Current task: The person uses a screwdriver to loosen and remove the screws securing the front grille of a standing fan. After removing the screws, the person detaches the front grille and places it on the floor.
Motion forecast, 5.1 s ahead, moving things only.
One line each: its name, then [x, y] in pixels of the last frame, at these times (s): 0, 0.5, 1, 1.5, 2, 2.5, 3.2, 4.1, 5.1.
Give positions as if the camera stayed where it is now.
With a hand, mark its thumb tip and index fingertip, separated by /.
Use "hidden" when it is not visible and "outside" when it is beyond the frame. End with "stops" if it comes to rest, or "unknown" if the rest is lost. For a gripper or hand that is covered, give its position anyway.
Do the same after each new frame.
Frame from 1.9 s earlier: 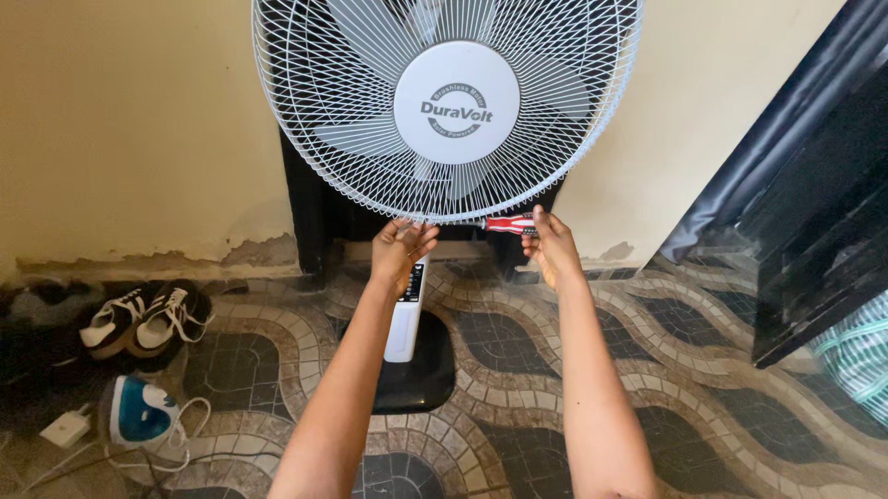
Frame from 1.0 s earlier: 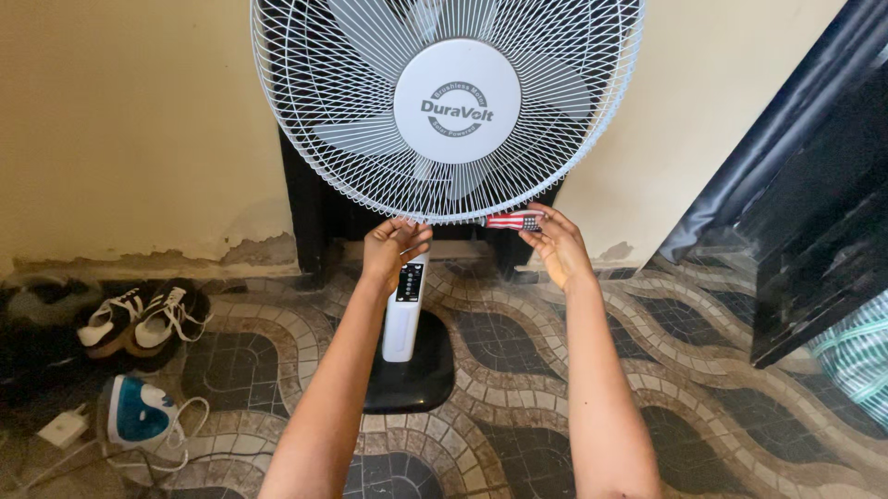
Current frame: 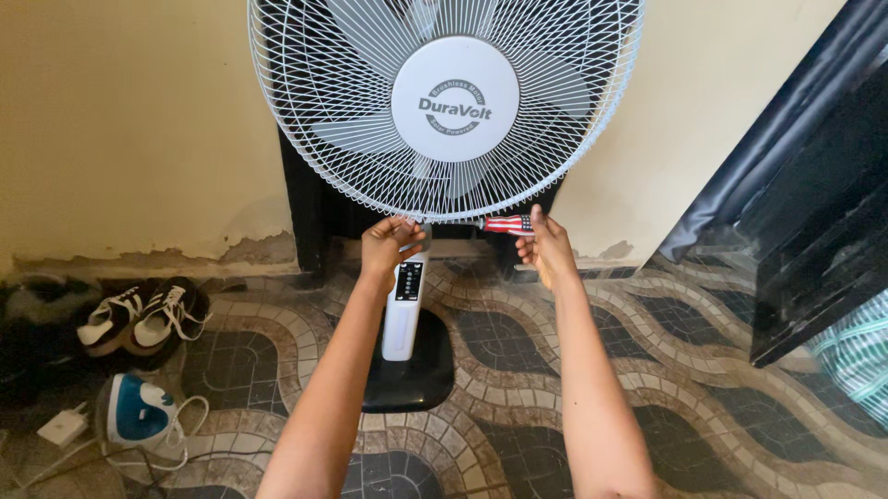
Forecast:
right hand: [533, 210]/[525, 224] [526, 222]/[524, 209] [529, 211]/[524, 214] [532, 210]/[522, 213] [536, 222]/[531, 202] [529, 224]/[520, 231] [528, 224]/[522, 214] [525, 222]/[519, 221] [521, 223]/[515, 221]

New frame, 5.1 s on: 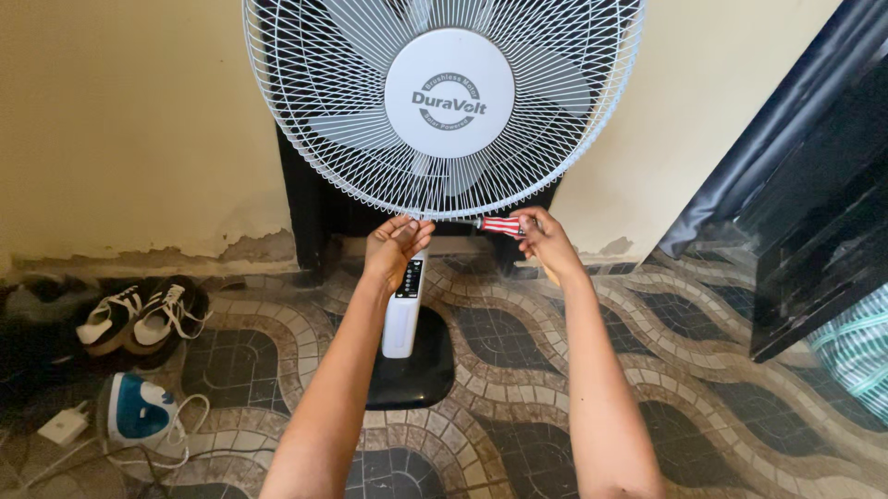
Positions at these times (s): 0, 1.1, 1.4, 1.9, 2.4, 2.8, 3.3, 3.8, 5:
screwdriver with American flag handle: [491, 223] [497, 222] [514, 227] [546, 225] [538, 220] [531, 229] [532, 230] [527, 232] [501, 225]
left hand: [411, 223]/[412, 219] [415, 225]/[414, 220] [392, 217]/[391, 207] [323, 149]/[295, 128] [341, 157]/[300, 136] [354, 158]/[298, 127] [356, 171]/[317, 140] [357, 179]/[309, 141] [417, 217]/[428, 222]
right hand: [521, 219]/[515, 218] [523, 234]/[531, 211] [542, 239]/[557, 216] [573, 179]/[573, 167] [558, 171]/[565, 159] [546, 181]/[559, 161] [541, 183]/[551, 169] [541, 186]/[546, 173] [552, 210]/[542, 217]

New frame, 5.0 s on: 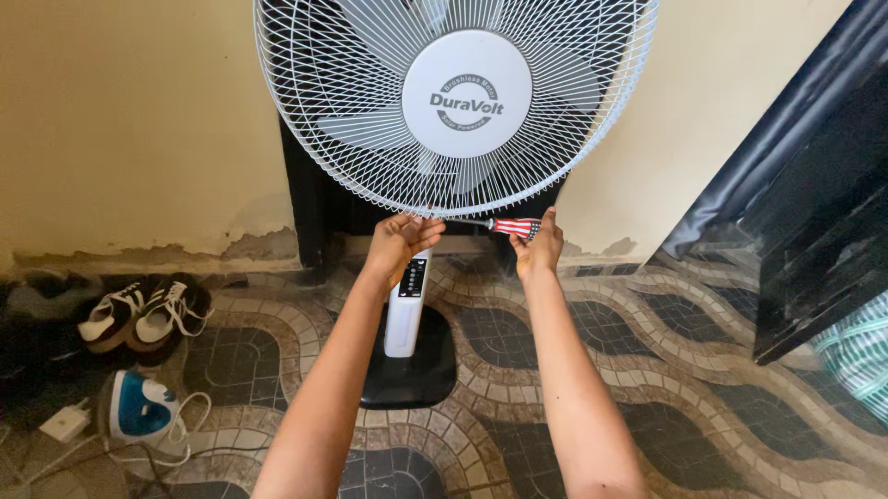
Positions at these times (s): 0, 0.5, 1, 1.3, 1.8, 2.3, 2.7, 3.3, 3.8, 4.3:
left hand: [417, 216]/[428, 221] [411, 216]/[427, 221] [412, 217]/[429, 223] [414, 217]/[431, 221] [419, 221]/[432, 223] [422, 227]/[430, 224] [425, 227]/[430, 226] [429, 233]/[430, 224] [418, 234]/[428, 224] [419, 224]/[427, 222]
right hand: [554, 209]/[543, 216] [539, 202]/[530, 220] [533, 207]/[529, 223] [535, 213]/[527, 207] [538, 213]/[527, 218] [528, 218]/[533, 205] [530, 218]/[518, 225] [521, 226]/[517, 225] [524, 229]/[527, 205] [532, 211]/[525, 226]

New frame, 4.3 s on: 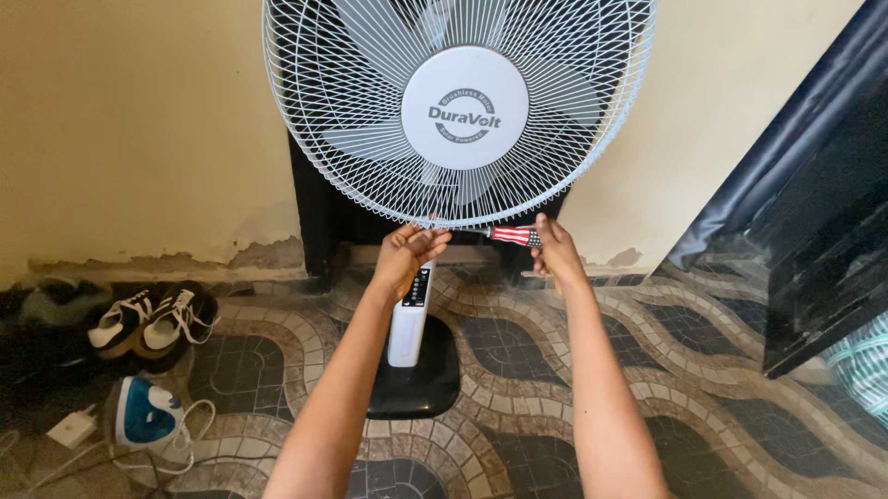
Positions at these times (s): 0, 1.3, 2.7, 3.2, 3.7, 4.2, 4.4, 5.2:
screwdriver with American flag handle: [501, 233] [499, 228] [501, 227] [501, 224] [502, 227] [535, 230] [554, 252] [547, 237]
left hand: [426, 231]/[433, 229] [421, 231]/[426, 231] [421, 230]/[426, 229] [423, 230]/[425, 229] [421, 232]/[426, 230] [354, 198]/[365, 191] [306, 169]/[309, 151] [344, 154]/[303, 139]
right hand: [537, 219]/[530, 234] [534, 228]/[531, 211] [546, 217]/[532, 221] [542, 220]/[534, 213] [542, 229]/[539, 210] [577, 231]/[579, 215] [592, 210]/[589, 198] [561, 181]/[568, 171]

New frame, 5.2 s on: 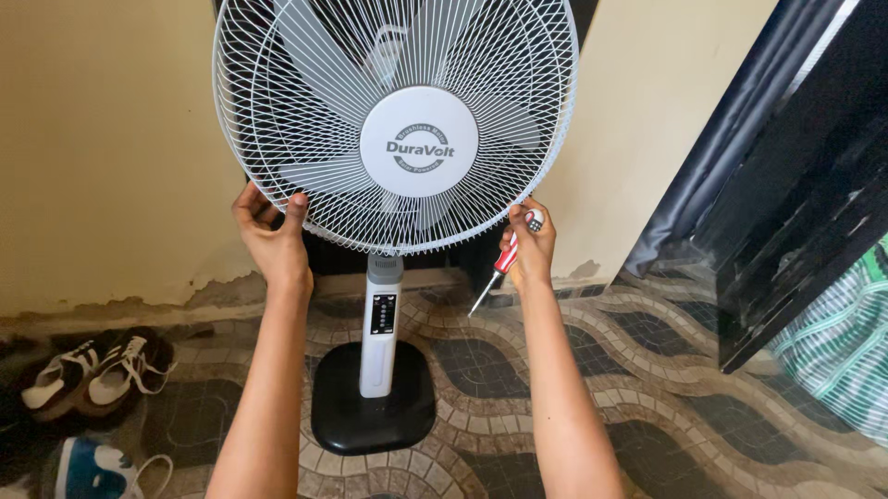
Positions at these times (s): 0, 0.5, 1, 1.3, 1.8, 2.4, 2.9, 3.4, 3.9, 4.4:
screwdriver with American flag handle: [505, 262] [500, 272] [467, 267] [466, 258] [464, 258] [463, 255] [465, 258] [464, 255] [464, 267] [464, 269]
left hand: [302, 195]/[260, 182] [345, 240]/[320, 211] [393, 262]/[397, 261] [394, 257]/[398, 249] [392, 258]/[399, 252] [391, 258]/[398, 258] stops
right hand: [514, 209]/[519, 199] [542, 229]/[523, 229] [516, 249]/[501, 257] [517, 247]/[503, 254] [511, 243]/[501, 251] [499, 238]/[493, 256] [493, 270]/[494, 234] [488, 259]/[488, 241] [490, 252]/[489, 274] [482, 272]/[481, 266]

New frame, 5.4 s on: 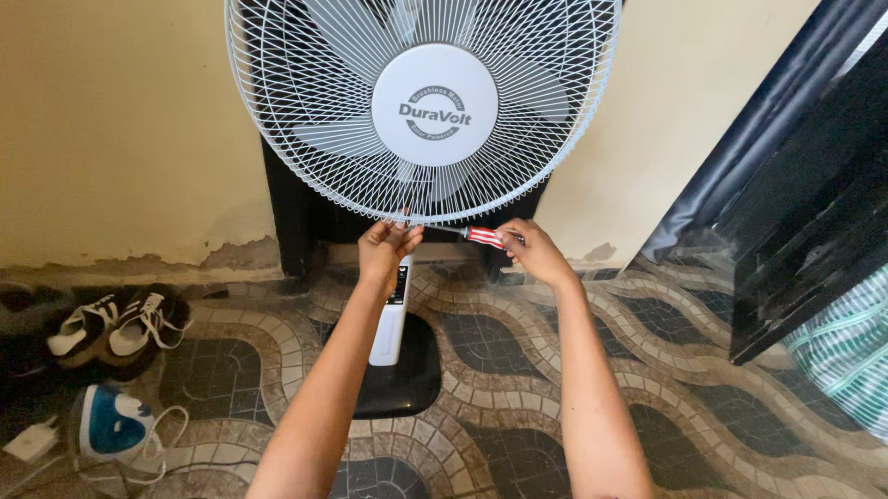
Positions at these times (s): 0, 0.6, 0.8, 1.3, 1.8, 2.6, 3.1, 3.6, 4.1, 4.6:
right hand: [498, 235]/[498, 236] [481, 255]/[495, 237] [482, 253]/[485, 239] [483, 245]/[494, 235] [483, 247]/[499, 230] [478, 252]/[485, 242] [479, 246]/[492, 225] [483, 242]/[499, 223] [477, 256]/[490, 237] [478, 245]/[496, 224]

